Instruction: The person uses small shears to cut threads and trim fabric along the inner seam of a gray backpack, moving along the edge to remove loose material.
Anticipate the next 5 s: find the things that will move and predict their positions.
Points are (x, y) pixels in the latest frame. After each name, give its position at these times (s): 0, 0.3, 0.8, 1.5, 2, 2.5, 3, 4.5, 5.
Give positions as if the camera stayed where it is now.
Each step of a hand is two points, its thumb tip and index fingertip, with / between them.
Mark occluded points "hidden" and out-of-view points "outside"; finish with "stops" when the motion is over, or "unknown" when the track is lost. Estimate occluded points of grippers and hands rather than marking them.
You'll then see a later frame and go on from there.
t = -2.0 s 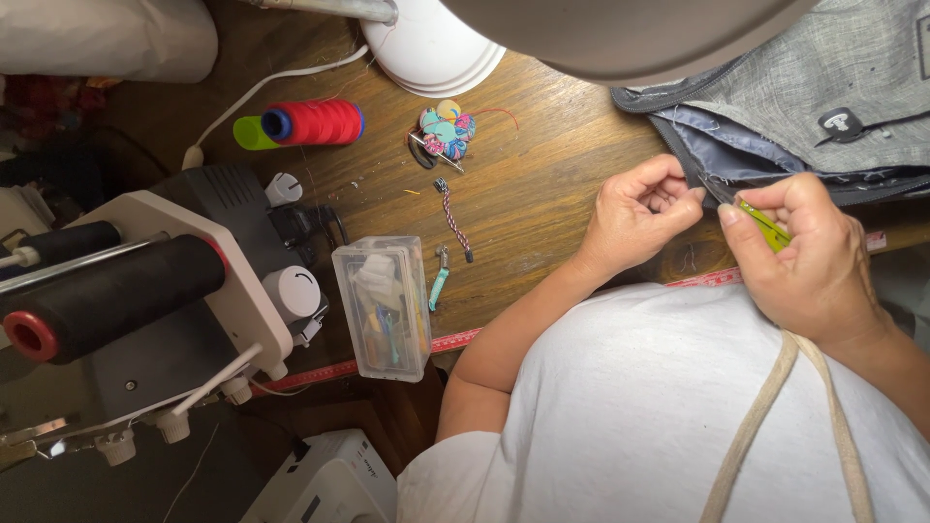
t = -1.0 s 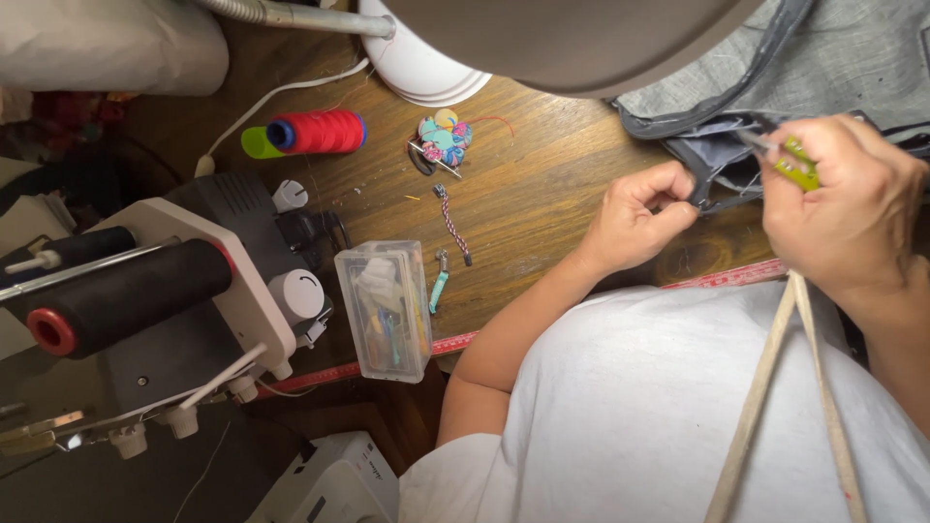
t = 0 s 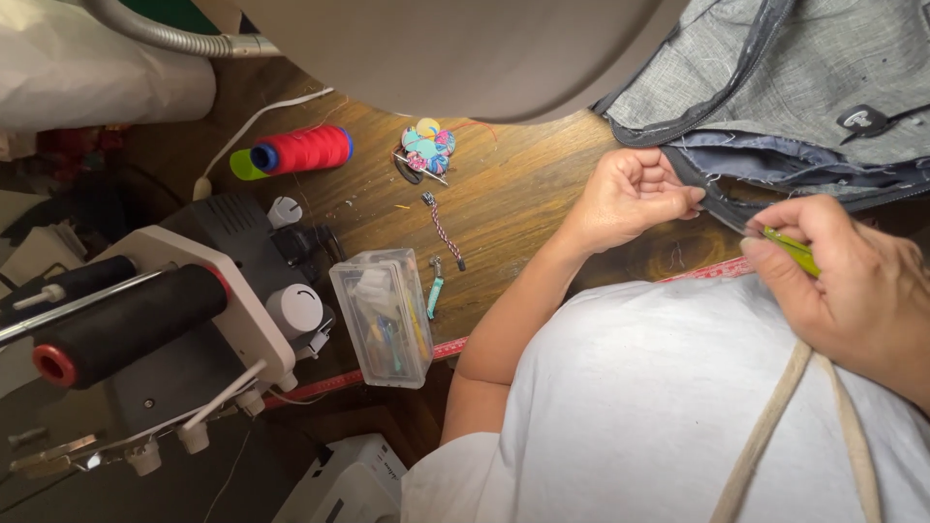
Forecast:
yellow-green thread snips: (779, 243) (764, 220) (762, 226) (761, 226) (756, 223) (760, 217) (761, 218) (752, 209) (750, 205)
left hand: (692, 200)/(674, 197) (697, 203)/(671, 204) (704, 204)/(671, 206) (703, 207)/(665, 206) (702, 207)/(673, 206) (704, 205)/(674, 206) (705, 206)/(675, 204) (702, 204)/(683, 203) (702, 205)/(694, 197)
right hand: (754, 247)/(766, 220) (746, 224)/(770, 201) (741, 228)/(767, 208) (738, 229)/(761, 208) (728, 225)/(756, 200) (731, 214)/(760, 200) (732, 218)/(762, 200) (719, 207)/(749, 190) (717, 202)/(749, 187)

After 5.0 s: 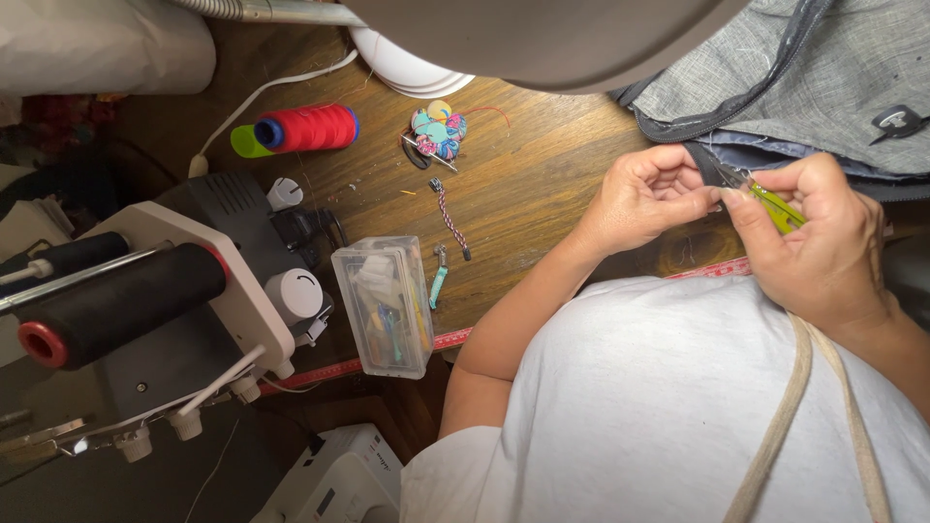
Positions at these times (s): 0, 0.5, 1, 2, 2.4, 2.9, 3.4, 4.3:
yellow-green thread snips: (767, 202) (769, 200) (775, 200) (811, 142) (827, 151) (737, 16) hidden hidden
gray backpack: (824, 94) (821, 96) (824, 96) (841, 54) (854, 50) (874, 49) (813, 69) (816, 79)
left hand: (720, 200)/(711, 191) (719, 200)/(700, 196) (718, 203)/(708, 194) (728, 159)/(712, 150) (721, 167)/(691, 180) (712, 159)/(708, 144) (705, 161)/(701, 174) (697, 175)/(682, 196)
right hand: (733, 198)/(767, 183) (736, 193)/(768, 181) (741, 192)/(770, 184) (778, 127)/(795, 116) (770, 133)/(798, 98) (731, 29)/outside (883, 148)/(842, 130) (743, 183)/(726, 205)

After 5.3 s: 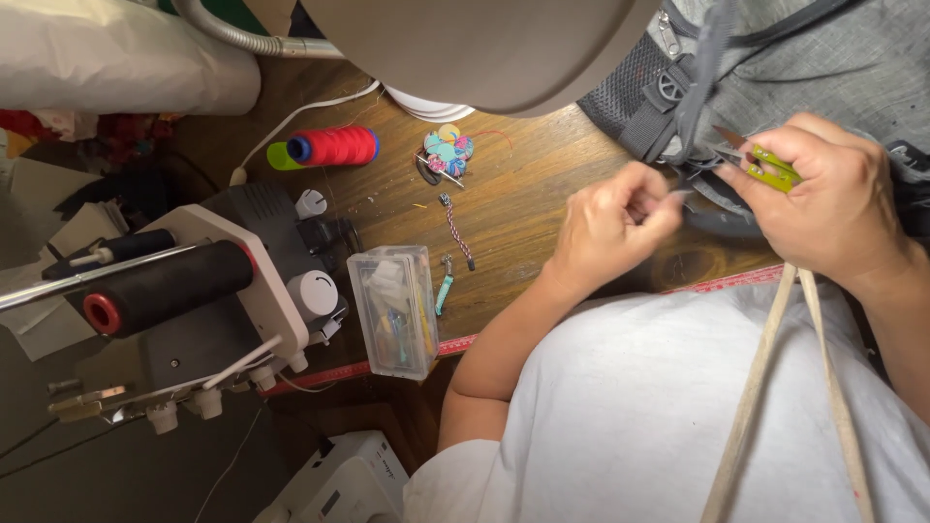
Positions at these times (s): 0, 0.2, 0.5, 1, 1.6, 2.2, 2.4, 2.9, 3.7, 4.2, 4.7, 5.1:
yellow-green thread snips: (761, 164) (757, 173) (776, 152) (747, 161) (729, 148) (702, 154) (724, 131) (717, 220) (709, 209) (711, 209) (778, 202) (691, 148)
gray backpack: (792, 90) (788, 96) (795, 88) (783, 84) (763, 79) (767, 74) (777, 70) (788, 97) (801, 93) (799, 95) (792, 91) (788, 75)
left hand: (680, 200)/(647, 205) (695, 154)/(674, 133) (591, 169)/(601, 183) (629, 185)/(590, 172) (667, 177)/(647, 161) (659, 181)/(654, 178) (658, 188)/(657, 177) (662, 178)/(655, 180) (671, 181)/(665, 182) (675, 179)/(667, 185) (662, 181)/(653, 192) (644, 188)/(653, 173)
right hand: (725, 165)/(744, 158) (717, 169)/(733, 166) (739, 149)/(750, 144) (711, 159)/(721, 158) (698, 150)/(711, 137) (697, 143)/(693, 130) (694, 142)/(709, 112) (730, 189)/(686, 220) (722, 181)/(686, 208) (726, 182)/(690, 210) (717, 207)/(737, 169) (695, 148)/(708, 142)

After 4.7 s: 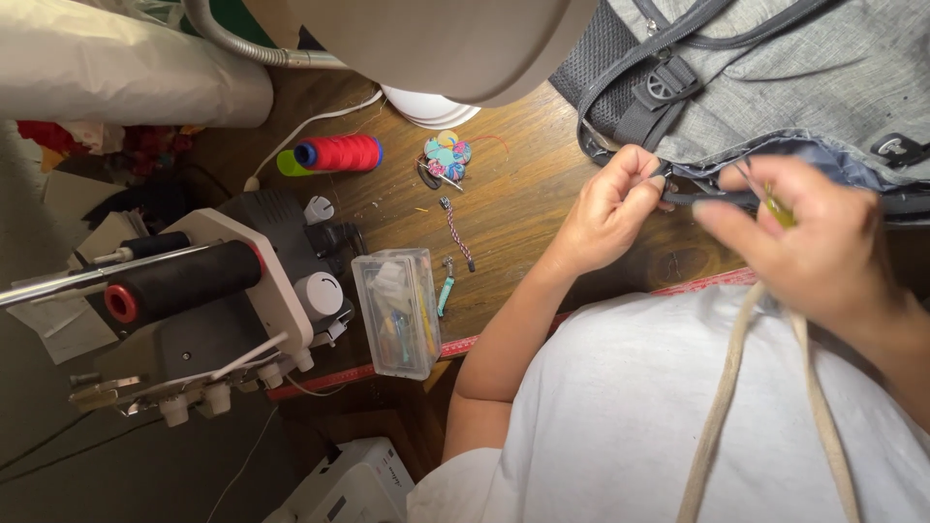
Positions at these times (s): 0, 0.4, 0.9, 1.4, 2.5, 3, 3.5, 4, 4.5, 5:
yellow-green thread snips: (770, 202) (684, 152) (712, 123) (818, 146) (771, 100) (813, 73) (832, 165) (758, 121) (746, 103) (752, 114)
gray backpack: (777, 94) (774, 79) (775, 68) (767, 78) (811, 31) (824, 30) (842, 32) (845, 75) (831, 60) (823, 61)
left hand: (656, 184)/(647, 194) (639, 191)/(647, 176) (666, 206)/(660, 197) (638, 219)/(673, 190) (640, 130)/(648, 96) (630, 106)/(652, 103) (685, 64)/(680, 50) (689, 47)/(692, 26) (669, 37)/(667, 19) (646, 34)/(640, 24)
right hand: (710, 208)/(729, 171) (688, 152)/(701, 146) (706, 136)/(714, 116) (745, 188)/(782, 159) (722, 117)/(714, 100) (755, 99)/(754, 85) (773, 141)/(789, 108) (723, 118)/(744, 115) (713, 109)/(735, 136) (726, 127)/(739, 110)

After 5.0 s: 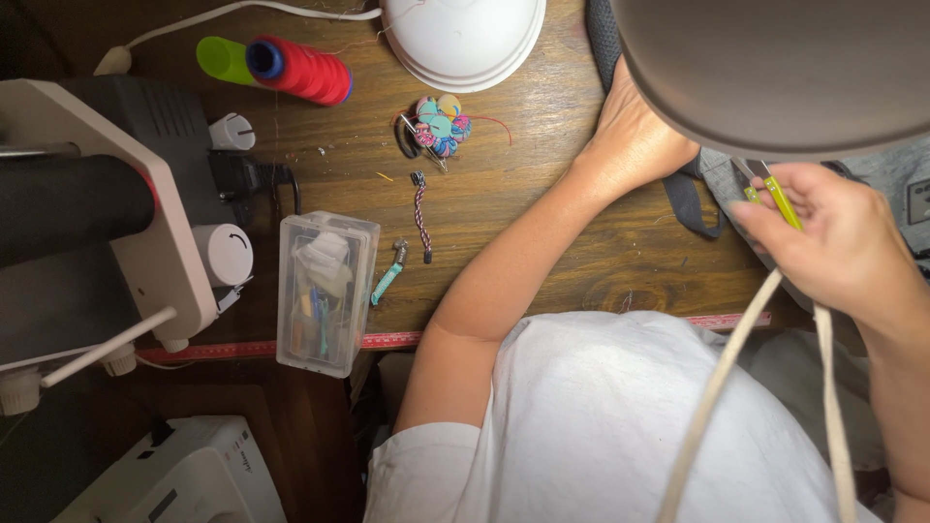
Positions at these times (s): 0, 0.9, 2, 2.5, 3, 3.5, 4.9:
yellow-green thread snips: (769, 196) (761, 220) (780, 213) (761, 211) (737, 240) (753, 240) (740, 186)
gray backpack: (872, 182) (896, 180) (916, 168) (909, 171) (874, 190) (859, 191) (876, 193)
left hand: (722, 85)/(716, 71) (714, 163)/(712, 179) (728, 177)/(662, 219) (737, 196)/(719, 176) (689, 185)/(703, 186) (699, 201)/(692, 174) (709, 177)/(701, 167)
right hand: (745, 200)/(755, 187) (750, 218)/(765, 214) (778, 212)/(795, 202) (757, 222)/(781, 183) (735, 240)/(741, 218) (747, 243)/(756, 223) (731, 194)/(752, 180)

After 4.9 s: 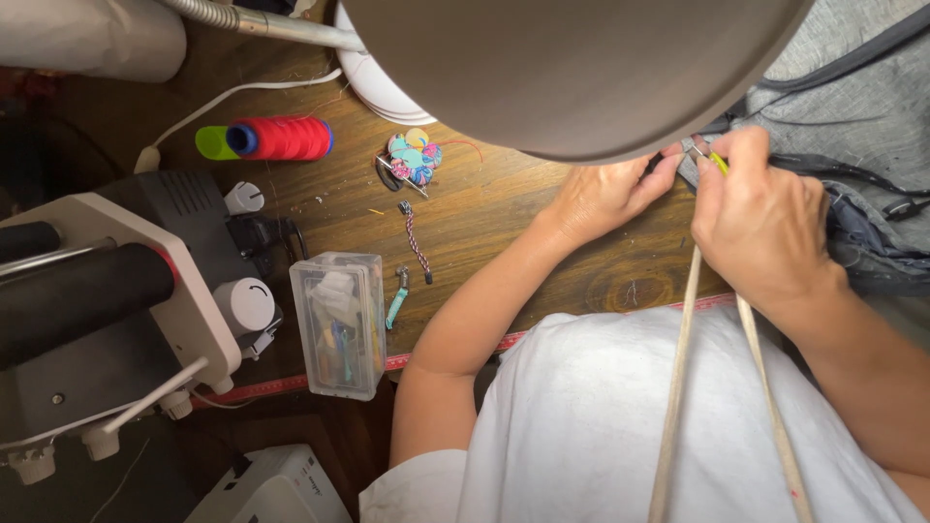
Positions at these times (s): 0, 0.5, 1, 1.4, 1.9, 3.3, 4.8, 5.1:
yellow-green thread snips: (715, 161) (751, 172) (757, 177) (743, 172) (722, 168) (742, 157) (713, 278) (720, 280)
gray backpack: (850, 145) (849, 122) (841, 110) (834, 115) (831, 117) (836, 85) (822, 123) (826, 129)
left hand: (674, 160)/(665, 151) (683, 148)/(677, 146) (677, 158)/(676, 146) (666, 160)/(686, 131) (654, 149)/(635, 163) (698, 161)/(694, 144) (680, 169)/(679, 168) (703, 170)/(709, 168)
right hand: (708, 170)/(726, 153) (746, 176)/(761, 158) (746, 180)/(763, 166) (738, 178)/(758, 163) (718, 170)/(737, 157) (732, 150)/(749, 144) (731, 257)/(745, 241) (721, 211)/(723, 204)

